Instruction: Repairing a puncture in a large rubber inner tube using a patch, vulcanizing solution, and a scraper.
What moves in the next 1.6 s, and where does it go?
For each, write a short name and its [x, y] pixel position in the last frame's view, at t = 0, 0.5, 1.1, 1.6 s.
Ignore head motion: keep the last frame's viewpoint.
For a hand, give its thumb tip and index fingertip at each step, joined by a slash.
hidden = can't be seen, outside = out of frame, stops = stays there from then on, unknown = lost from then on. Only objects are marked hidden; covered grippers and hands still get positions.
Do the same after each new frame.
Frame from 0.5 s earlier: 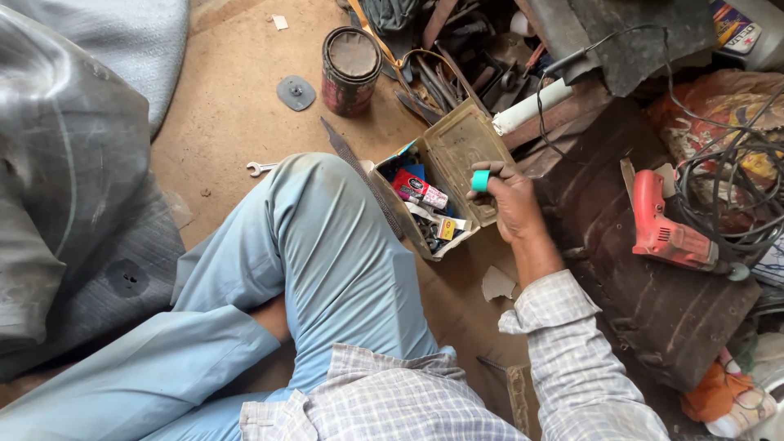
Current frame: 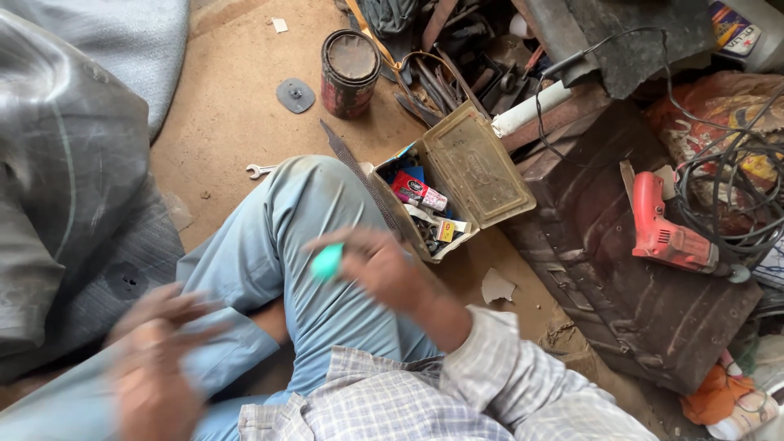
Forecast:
small teal tape roll: [326, 262] [246, 328] [167, 346] [185, 334]
left hand: [127, 337]/[177, 297] [232, 335]/[246, 305] [175, 347]/[178, 318] [170, 353]/[155, 328]
right hand: [340, 263]/[317, 247] [437, 192]/[426, 180] [192, 356]/[156, 337] [192, 317]/[194, 311]

